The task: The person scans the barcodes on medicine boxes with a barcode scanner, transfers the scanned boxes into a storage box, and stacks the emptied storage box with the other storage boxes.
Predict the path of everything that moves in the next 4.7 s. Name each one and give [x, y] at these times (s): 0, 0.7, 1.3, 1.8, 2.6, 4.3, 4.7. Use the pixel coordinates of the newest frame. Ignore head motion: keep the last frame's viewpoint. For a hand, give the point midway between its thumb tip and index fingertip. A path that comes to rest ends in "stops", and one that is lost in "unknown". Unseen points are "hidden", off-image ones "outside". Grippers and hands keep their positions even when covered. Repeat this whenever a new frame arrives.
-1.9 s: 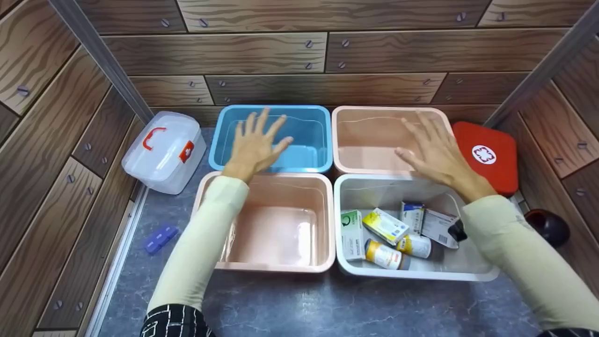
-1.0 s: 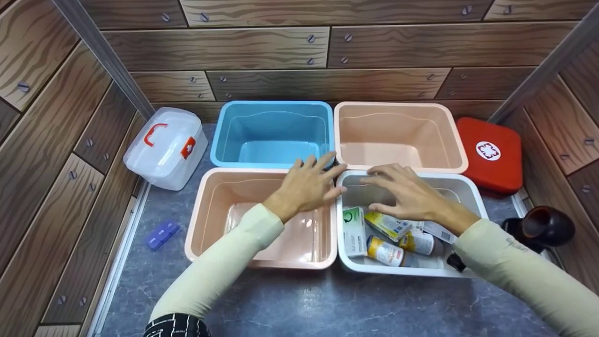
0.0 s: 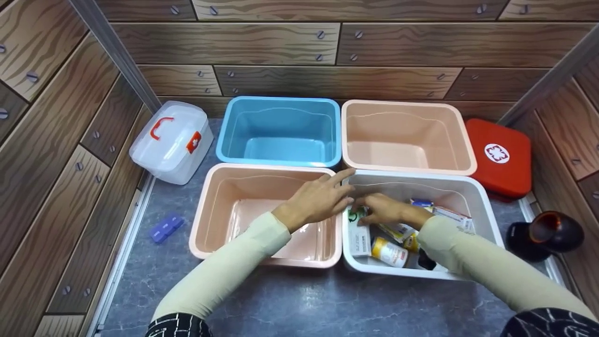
green and white medicine box: [358, 233] [391, 208] [436, 190] [473, 177] [524, 176] hidden hidden
right hand: [361, 222] [394, 205] [447, 190] [486, 182] [548, 183] unknown

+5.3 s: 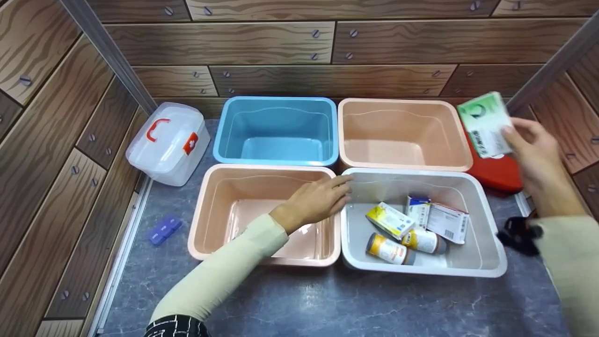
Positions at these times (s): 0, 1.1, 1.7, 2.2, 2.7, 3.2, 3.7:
green and white medicine box: [487, 125] [387, 145] [391, 156] stops
yellow and white medicine box: [390, 221] [390, 221] [390, 221] [390, 221] [389, 220] [384, 214] [392, 193]
right hand: [505, 132] [402, 145] [403, 131] [388, 185] [385, 222] [385, 218] [390, 201]

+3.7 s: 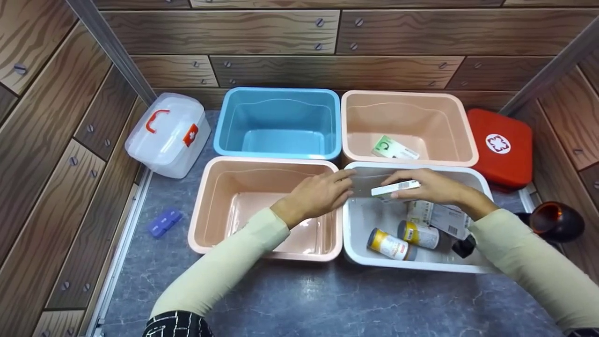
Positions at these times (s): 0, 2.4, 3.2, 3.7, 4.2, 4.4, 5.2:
yellow and white medicine box: [395, 188] hidden [535, 156] [516, 119] [433, 107] [403, 115] [365, 138]

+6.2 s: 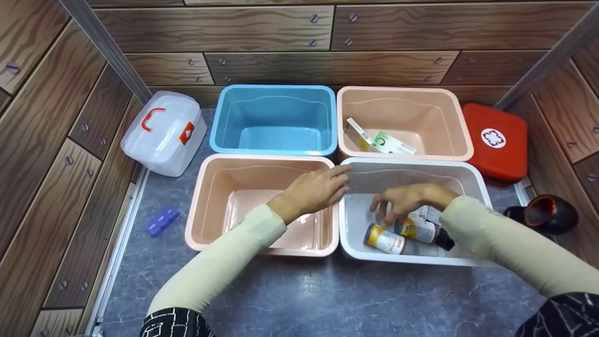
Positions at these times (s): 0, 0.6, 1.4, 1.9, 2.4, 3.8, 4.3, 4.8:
pill bottle with orange and white label: [387, 240] [380, 238] [395, 185] [445, 164] [485, 160] [505, 198] [506, 201] [507, 205]
right hand: [383, 222] [377, 236] [395, 190] [446, 167] [491, 157] [519, 197] unknown

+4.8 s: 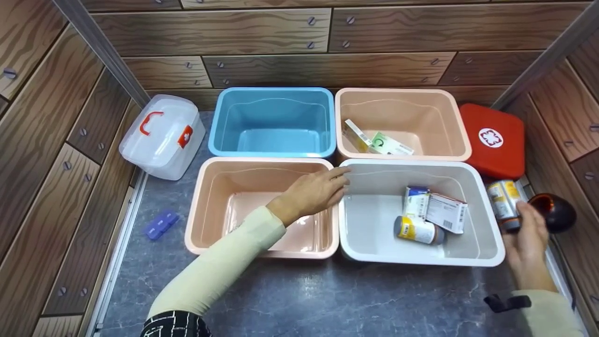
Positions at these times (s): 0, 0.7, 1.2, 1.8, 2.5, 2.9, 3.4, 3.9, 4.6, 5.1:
pill bottle with orange and white label: [506, 204] [502, 130] [367, 100] [302, 122] [285, 134] stops
pill bottle with yellow and white label: [418, 230] [418, 230] [418, 230] [418, 230] [418, 230] [418, 230] [418, 230] [406, 231] [376, 210] [409, 178]
right hand: [519, 205] [508, 132] [377, 104] [314, 121] [334, 130] [389, 168] [403, 225] [393, 232] [386, 213] [412, 182]

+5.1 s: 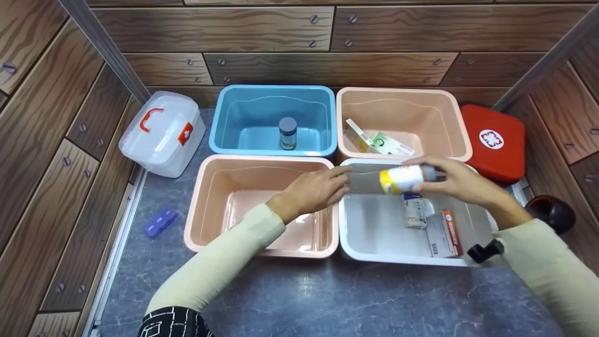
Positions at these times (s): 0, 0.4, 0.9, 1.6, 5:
pill bottle with yellow and white label: [410, 178] [437, 171] [450, 164] [473, 162] [507, 189]
right hand: [413, 183] [444, 170] [460, 162] [482, 167] [528, 190]

